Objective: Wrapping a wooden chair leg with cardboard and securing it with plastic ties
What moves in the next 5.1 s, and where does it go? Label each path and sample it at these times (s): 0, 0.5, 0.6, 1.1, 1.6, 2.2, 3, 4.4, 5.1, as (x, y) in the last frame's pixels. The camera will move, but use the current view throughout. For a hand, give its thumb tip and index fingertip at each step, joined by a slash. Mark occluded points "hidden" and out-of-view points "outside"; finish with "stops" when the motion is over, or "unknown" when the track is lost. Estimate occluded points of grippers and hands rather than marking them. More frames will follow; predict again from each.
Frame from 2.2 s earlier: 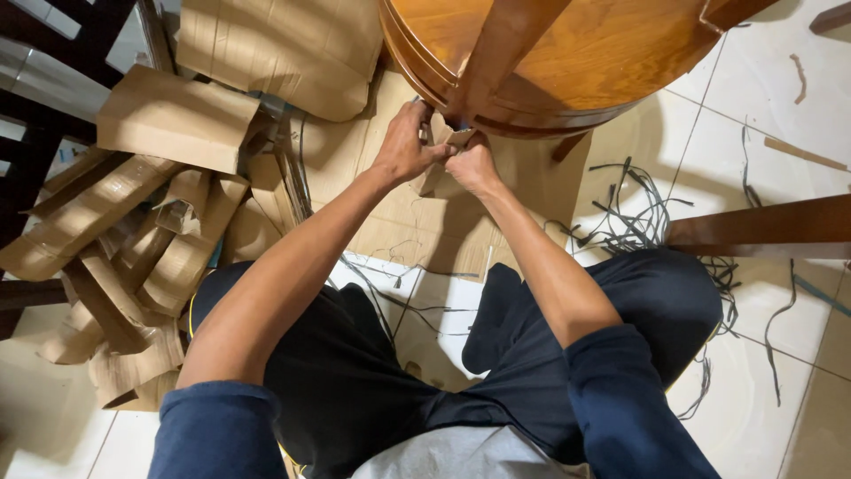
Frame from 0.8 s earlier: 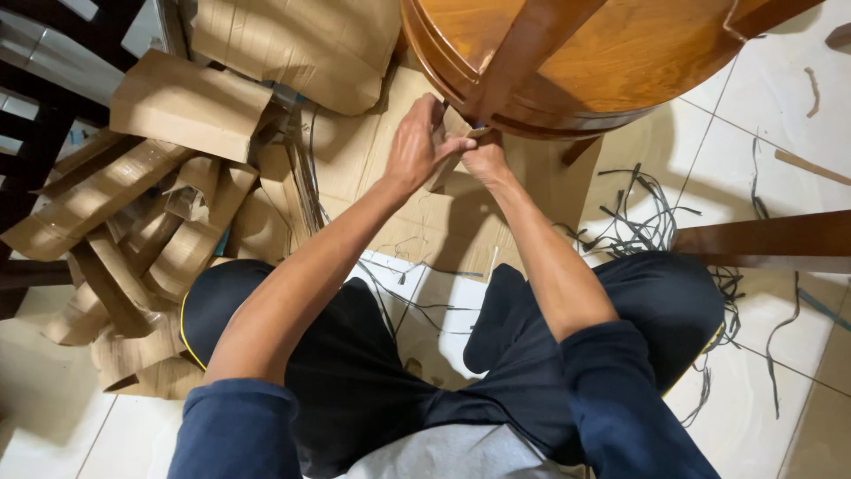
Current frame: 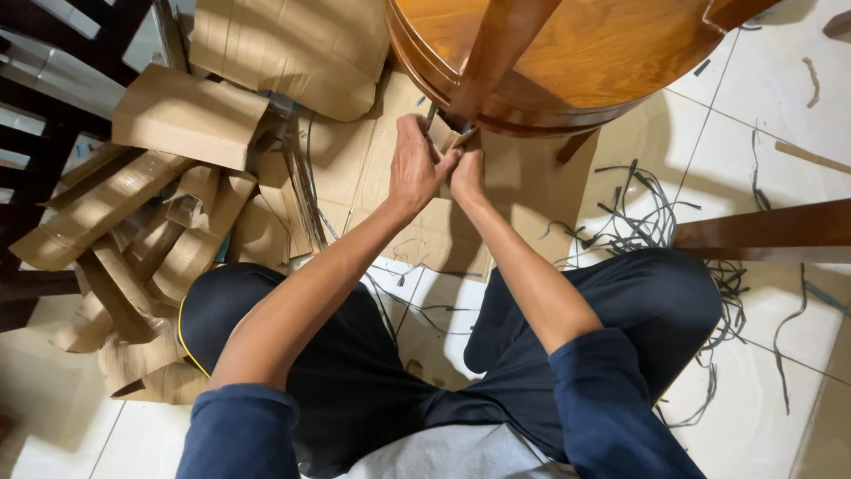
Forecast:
brown cardboard sleeve: (444, 141) (446, 149) (447, 149) (444, 147) (447, 144) (445, 147) (448, 142) (440, 143) (460, 156)
left hand: (457, 149)/(429, 126) (446, 162)/(441, 125) (447, 156)/(443, 118) (451, 146)/(448, 123) (449, 147)/(436, 128) (445, 148)/(444, 111) (446, 145)/(439, 131) (434, 142)/(440, 122) (446, 137)/(443, 136)
right hand: (448, 151)/(452, 150) (440, 172)/(458, 155) (445, 171)/(463, 151) (444, 154)/(462, 132) (444, 158)/(454, 134) (442, 158)/(440, 144) (446, 150)/(450, 152) (444, 156)/(447, 156) (681, 353)/(679, 347)

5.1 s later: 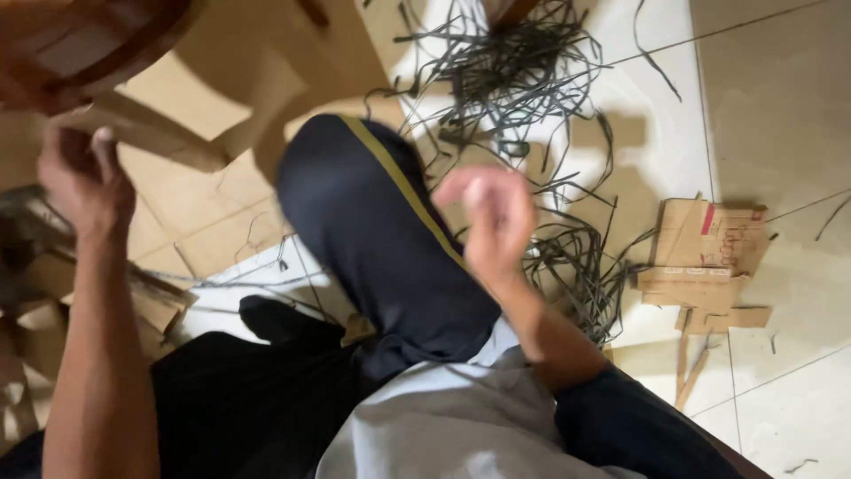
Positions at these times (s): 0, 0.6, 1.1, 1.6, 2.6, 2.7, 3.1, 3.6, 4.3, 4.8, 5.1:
brown cardboard sleeve: (149, 130) (166, 115) (146, 125) (128, 136) (158, 128) (161, 127) (148, 126) (115, 145) (90, 172) (71, 151) (66, 150)
dark plastic tie strip: hidden hidden hidden hidden hidden hidden (526, 109) outside (219, 92) (161, 101) (144, 120)
left hand: (102, 126)/(99, 126) (119, 115)/(102, 109) (106, 115)/(98, 122) (98, 134)/(91, 119) (115, 120)/(100, 118) (116, 118)/(97, 112) (106, 122)/(100, 120) (98, 143)/(87, 122) (114, 137)/(73, 112) (96, 130)/(70, 119) (92, 141)/(79, 120)
right hand: (465, 182)/(462, 176) (515, 138)/(518, 139) (566, 141)/(562, 126) (546, 81)/(535, 70) (530, 156)/(526, 151) (520, 138)/(519, 134) (520, 101)/(512, 102) outside (195, 67)/(203, 65) (156, 135)/(164, 118) (76, 137)/(142, 118)

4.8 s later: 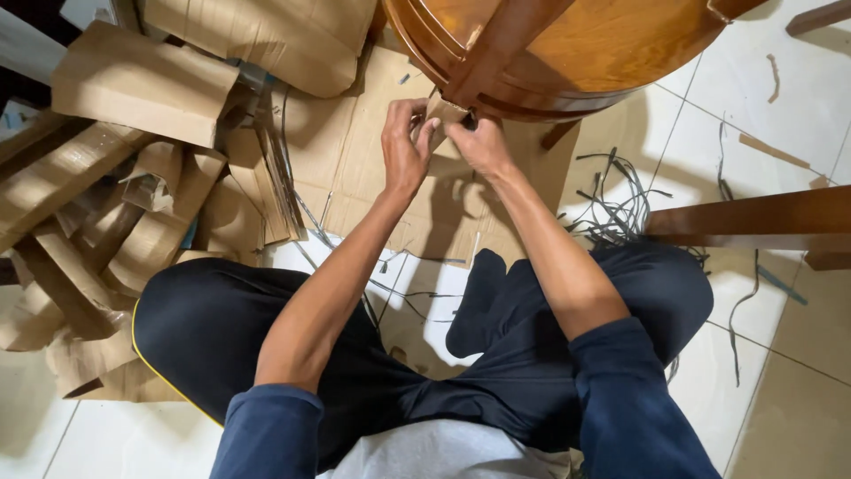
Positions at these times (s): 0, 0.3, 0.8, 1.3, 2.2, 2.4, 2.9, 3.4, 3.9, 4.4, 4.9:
dark plastic tie strip: (468, 126) (457, 130) (453, 116) (420, 131) (439, 141) (441, 141) (450, 140) (453, 138) (442, 128) (451, 132) (448, 146)
left hand: (435, 116)/(430, 100) (426, 119)/(435, 105) (416, 101)/(422, 109) (422, 127)/(428, 121) (431, 156)/(432, 161) (436, 158)/(435, 165) (445, 161)/(442, 170) (461, 167)/(456, 178) (468, 170)/(462, 180) (453, 130)/(447, 128) (444, 144)/(433, 128)
right hand: (447, 141)/(453, 133) (420, 110)/(437, 123) (426, 121)/(440, 126) (448, 132)/(463, 141) (448, 149)/(451, 132) (449, 159)/(451, 131) (456, 137)/(457, 131) (447, 135)/(447, 130) (446, 137)/(441, 126) (455, 140)/(447, 138) (461, 142)/(449, 136)

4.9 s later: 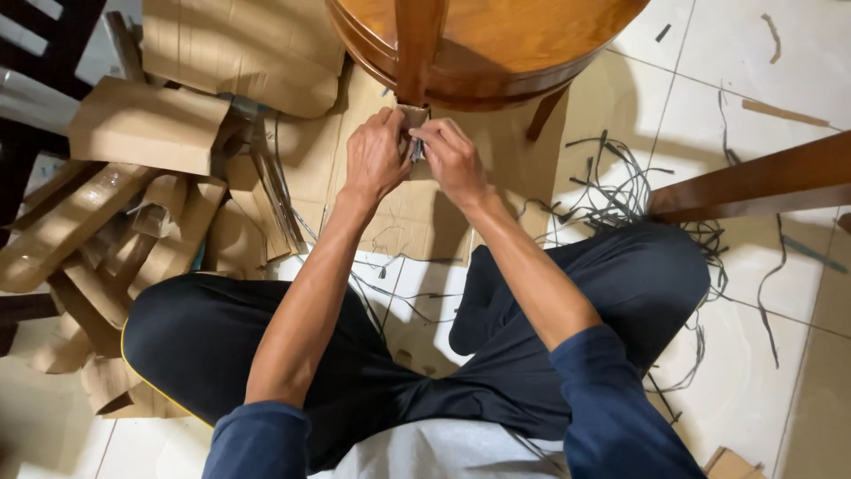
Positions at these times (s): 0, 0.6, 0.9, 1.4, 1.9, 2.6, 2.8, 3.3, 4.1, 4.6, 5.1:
dark plastic tie strip: (416, 144) (427, 140) (420, 137) (412, 122) (420, 126) (407, 125) (407, 125) (408, 122) (420, 143) (423, 136) (420, 130)
left hand: (414, 143)/(402, 129) (417, 130)/(420, 134) (412, 135)/(412, 133) (361, 133)/(372, 139) (410, 143)/(398, 114) (366, 119)/(384, 130) (370, 116)/(382, 128) (412, 124)/(410, 126) (415, 133)/(415, 133) (420, 135)/(416, 131) (421, 137)/(417, 132)
right hand: (426, 138)/(412, 133) (419, 136)/(419, 135) (425, 135)/(423, 132) (456, 121)/(447, 119) (456, 126)/(453, 119) (454, 117)/(446, 119) (457, 108)/(446, 114) (446, 130)/(452, 134) (422, 141)/(418, 144) (428, 146)/(427, 140) (427, 134)/(429, 130)

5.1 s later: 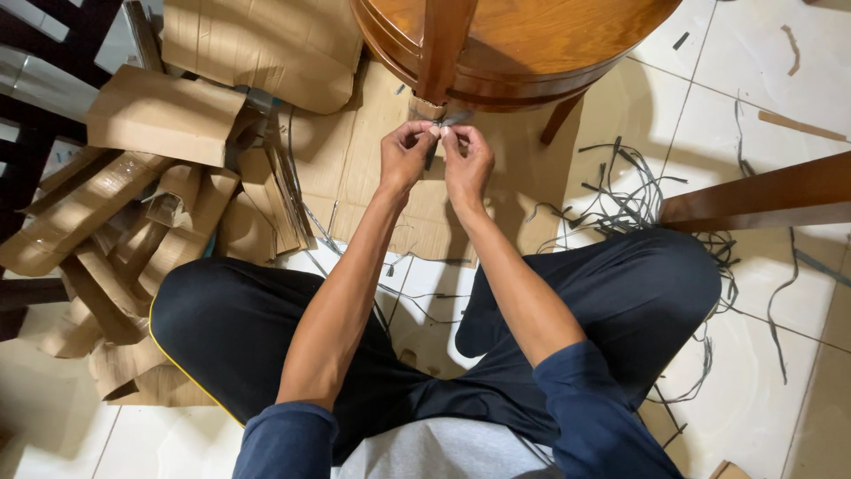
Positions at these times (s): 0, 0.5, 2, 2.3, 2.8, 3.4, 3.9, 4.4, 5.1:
brown cardboard sleeve: (423, 117) (423, 117) (423, 117) (423, 117) (423, 117) (423, 117) (423, 117) (438, 137) (453, 141)
left hand: (438, 134)/(435, 129) (438, 133)/(434, 129) (434, 133)/(435, 124) (437, 134)/(434, 128) (419, 126)/(418, 123) (421, 165)/(415, 161) (414, 160)/(411, 150) (434, 138)/(398, 106) (429, 122)/(400, 91)
right hand: (445, 131)/(448, 127) (444, 128)/(443, 123) (441, 128)/(439, 121) (443, 126)/(439, 127) (458, 123)/(451, 131) (447, 151)/(441, 154) (439, 154)/(434, 152) (499, 207)/(493, 193) (614, 270)/(619, 267)

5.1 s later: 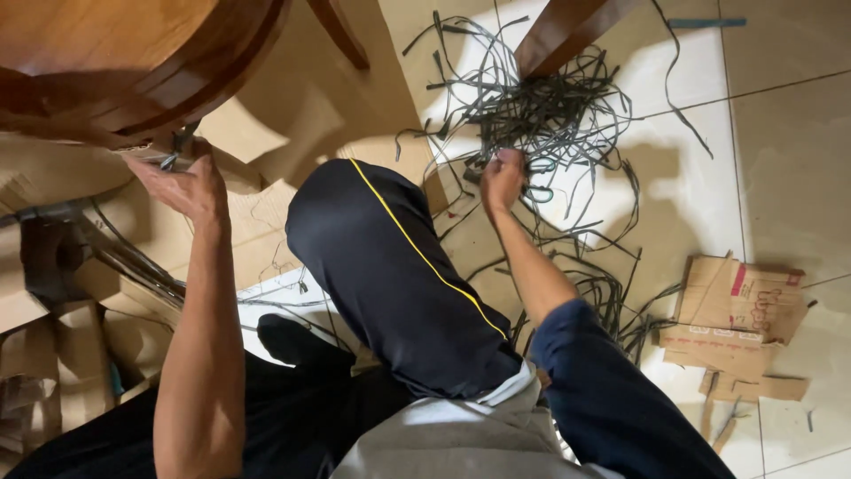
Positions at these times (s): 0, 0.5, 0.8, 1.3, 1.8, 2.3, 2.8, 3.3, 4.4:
dark plastic tie strip: hidden (520, 142) (552, 134) (488, 164) (284, 259) (287, 259) (249, 126) (265, 134) (191, 172)
left hand: (195, 145)/(127, 140) (206, 141)/(131, 147) (213, 147)/(148, 141) (106, 251)/(49, 223) (93, 358)/(56, 325) (109, 288)/(86, 262) (188, 172)/(171, 152) (162, 163)/(152, 145) (164, 198)/(172, 190)
right hand: (497, 161)/(500, 154) (517, 140)/(518, 144) (554, 134)/(570, 113) (460, 174)/(457, 158) (300, 275)/(315, 276) (297, 259)/(306, 252) (238, 112)/(246, 116) (269, 114)/(269, 103) (197, 176)/(179, 175)

